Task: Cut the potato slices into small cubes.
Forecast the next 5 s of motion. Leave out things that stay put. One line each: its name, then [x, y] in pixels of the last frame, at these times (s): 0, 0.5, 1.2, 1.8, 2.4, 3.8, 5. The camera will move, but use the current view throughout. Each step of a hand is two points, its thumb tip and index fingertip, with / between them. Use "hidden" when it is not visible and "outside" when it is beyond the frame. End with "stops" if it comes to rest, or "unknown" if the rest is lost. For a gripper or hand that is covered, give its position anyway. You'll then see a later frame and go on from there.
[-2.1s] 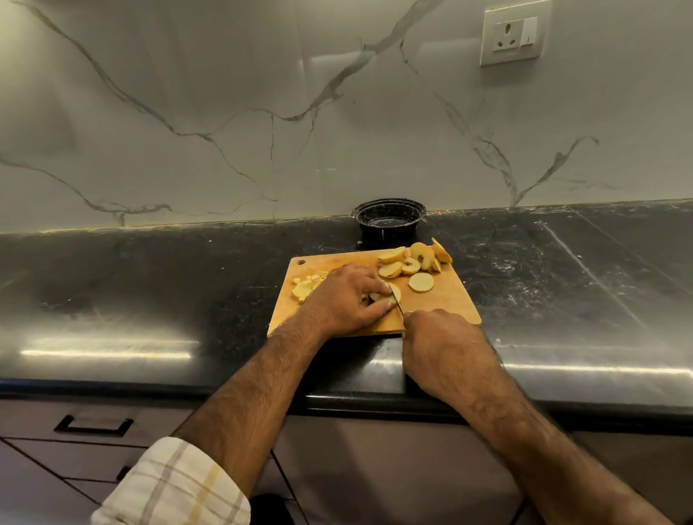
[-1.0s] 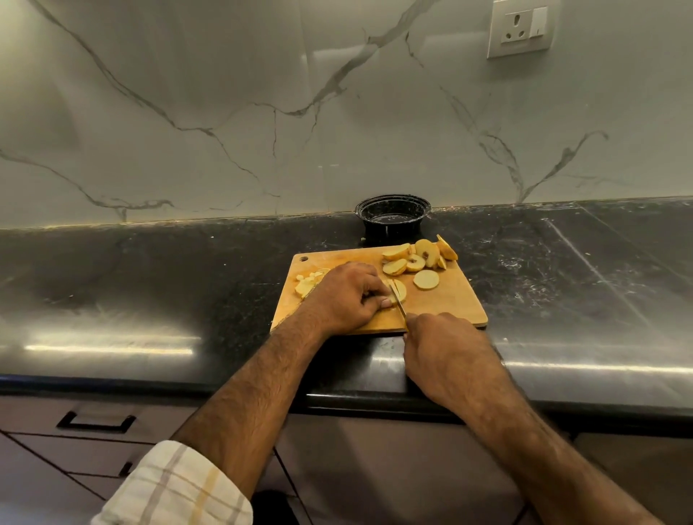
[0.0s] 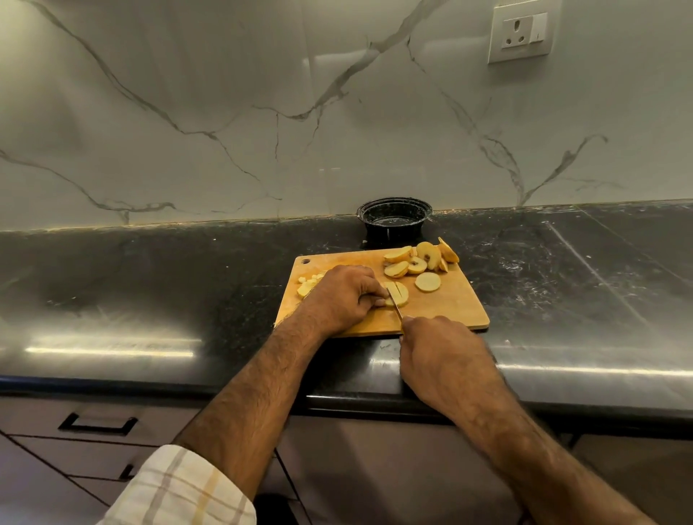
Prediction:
small knife with yellow handle: [402, 318] [396, 304] [390, 309] [445, 311] [440, 312] [405, 300] [400, 303]
left hand: [381, 295]/[388, 289] [376, 295]/[382, 292] [379, 298]/[384, 295] [402, 298]/[380, 297] [382, 297]/[388, 283] [394, 298]/[393, 285] [391, 298]/[389, 287]
right hand: [402, 350]/[404, 342] [390, 311]/[396, 304] [391, 339]/[394, 326] [447, 315]/[448, 310] [443, 314]/[441, 310] [409, 311]/[405, 304] [403, 322]/[402, 317]

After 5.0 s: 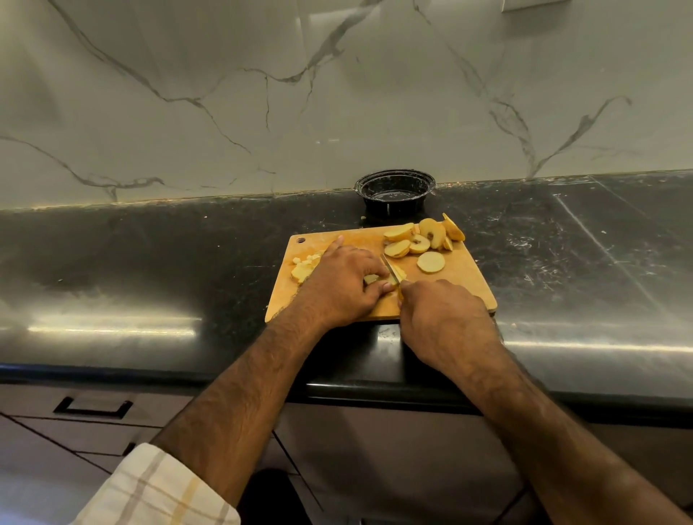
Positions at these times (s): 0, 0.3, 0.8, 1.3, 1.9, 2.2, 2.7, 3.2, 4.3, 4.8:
small knife with yellow handle: [400, 285] [420, 299] [395, 287] [399, 301] [393, 299] [384, 287] [406, 302] [382, 295] [409, 298] [403, 291]
pile of diced potato: [309, 268] [309, 268] [309, 268] [309, 268] [309, 268] [309, 268] hidden hidden [340, 280] [337, 279]
left hand: [390, 279]/[388, 268] [388, 281]/[385, 267] [382, 281]/[383, 269] [383, 279]/[383, 269] [378, 280]/[376, 273] [379, 278]/[379, 275] [371, 280]/[371, 270] [374, 279]/[373, 276] [339, 251]/[325, 238] [334, 247]/[328, 241]
right hand: [403, 305]/[402, 300] [422, 312]/[422, 306] [396, 304]/[396, 290] [403, 324]/[404, 321] [390, 319]/[393, 304] [384, 311]/[386, 302] [414, 313]/[413, 320] [381, 320]/[386, 307] [414, 297]/[417, 304] [359, 300]/[360, 281]

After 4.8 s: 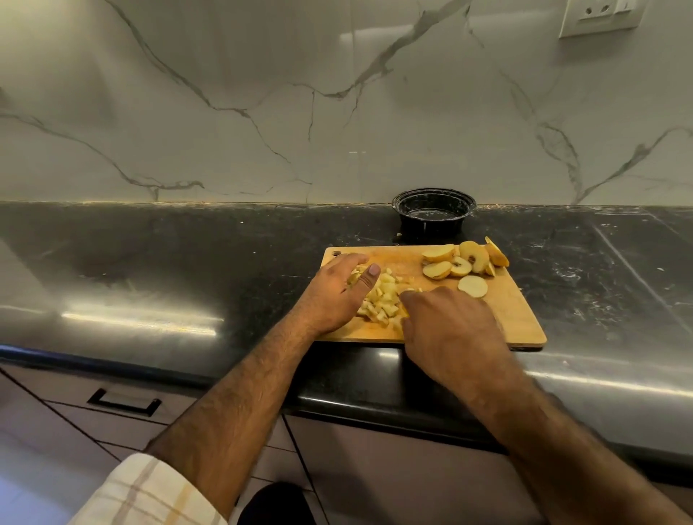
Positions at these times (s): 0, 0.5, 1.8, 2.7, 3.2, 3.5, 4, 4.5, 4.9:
small knife with yellow handle: [447, 316] [441, 308] [415, 301] [493, 293] [491, 297] [489, 294] [487, 292] [463, 275] [459, 277]
round potato slice: hidden hidden hidden [446, 251] [437, 252] [438, 251] [439, 248] [431, 259] [434, 257]
left hand: [376, 265]/[367, 256] [404, 316]/[372, 252] [375, 259]/[363, 252] [453, 253]/[442, 246] [439, 246]/[435, 248] [434, 248]/[440, 229] [439, 260]/[450, 236] [423, 256]/[433, 250] [424, 251]/[434, 242]
right hand: [401, 321]/[402, 302] [442, 313]/[445, 305] [410, 304]/[415, 283] [488, 297]/[487, 282] [486, 298]/[486, 283] [482, 296]/[484, 281] [483, 292]/[484, 280] [460, 290]/[464, 269] [456, 302]/[458, 283]

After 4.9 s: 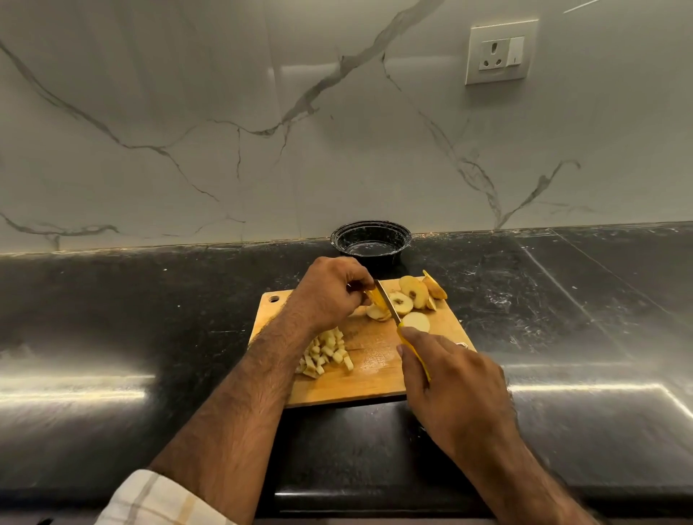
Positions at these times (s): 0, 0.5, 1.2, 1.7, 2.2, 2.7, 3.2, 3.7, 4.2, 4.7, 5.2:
small knife with yellow handle: [400, 324] [398, 324] [387, 313] [389, 314] [404, 345] [421, 350] [424, 341] [418, 352] [416, 366] [398, 367] [401, 376]
round potato slice: [375, 298] [375, 301] [362, 302] [337, 278] [378, 337] [377, 340] [378, 341] [377, 347] stops
left hand: [364, 293]/[373, 282] [361, 293]/[370, 290] [343, 298]/[354, 302] [320, 279]/[331, 279] [356, 320]/[368, 316] [391, 346]/[372, 325] [371, 349]/[378, 326] [383, 355]/[380, 333] [388, 353]/[378, 336] [382, 354]/[384, 338] [382, 353]/[384, 336]
right hand: [399, 351]/[400, 329] [400, 342]/[399, 304] [394, 324]/[394, 328] [395, 325]/[394, 319] [408, 353]/[406, 331] [427, 356]/[421, 337] [428, 345]/[429, 338] [421, 355]/[425, 345] [417, 371]/[420, 365] [391, 402]/[395, 385] [402, 411]/[403, 403]

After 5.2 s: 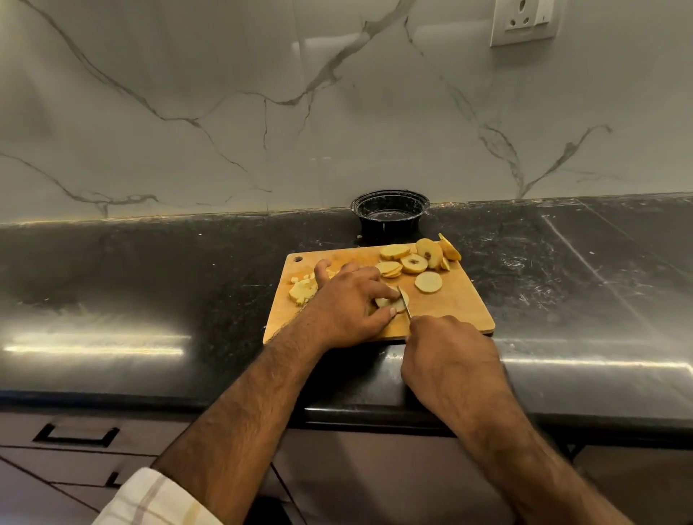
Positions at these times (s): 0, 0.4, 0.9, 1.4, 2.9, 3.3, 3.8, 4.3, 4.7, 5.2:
small knife with yellow handle: [410, 318] [406, 317] [403, 315] [399, 316] [400, 324] [390, 318] [399, 331] [439, 313] [443, 310] [437, 314]
left hand: [395, 302]/[398, 289] [394, 302]/[393, 290] [392, 301]/[393, 288] [386, 301]/[389, 291] [376, 298]/[379, 295] [376, 300]/[378, 296] [378, 296]/[379, 292] [417, 294]/[387, 271] [388, 296]/[391, 289] [379, 287]/[379, 283]
right hand: [410, 346]/[412, 342] [404, 348]/[409, 332] [399, 344]/[404, 339] [393, 349]/[400, 330] [397, 365]/[401, 350] [388, 349]/[394, 337] [397, 354]/[402, 351] [439, 317]/[442, 314] [445, 312]/[447, 313] [439, 313]/[440, 312]

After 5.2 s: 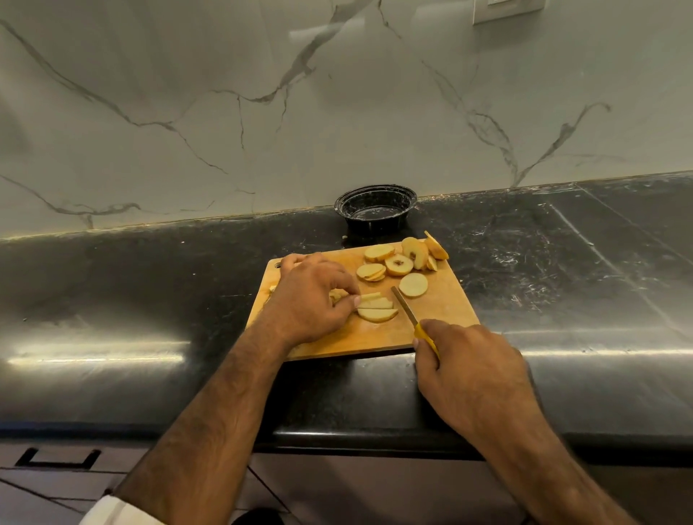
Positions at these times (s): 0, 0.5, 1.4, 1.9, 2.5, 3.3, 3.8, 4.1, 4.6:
small knife with yellow handle: [417, 325] [410, 319] [410, 321] [405, 320] [402, 324] [392, 316] [394, 330] [386, 322] [392, 330]
left hand: [359, 294]/[360, 290] [368, 299]/[368, 292] [374, 312]/[365, 277] [375, 309]/[368, 286] [383, 307]/[377, 296] [383, 307]/[382, 300] [378, 313]/[380, 303] [376, 309]/[377, 304] [371, 307]/[370, 301]
right hand: [418, 325]/[422, 321] [409, 320]/[415, 310] [407, 321]/[414, 319] [404, 322]/[410, 309] [401, 329]/[402, 299] [395, 343]/[391, 313] [394, 356]/[395, 313] [384, 350]/[384, 323] [388, 356]/[392, 316]

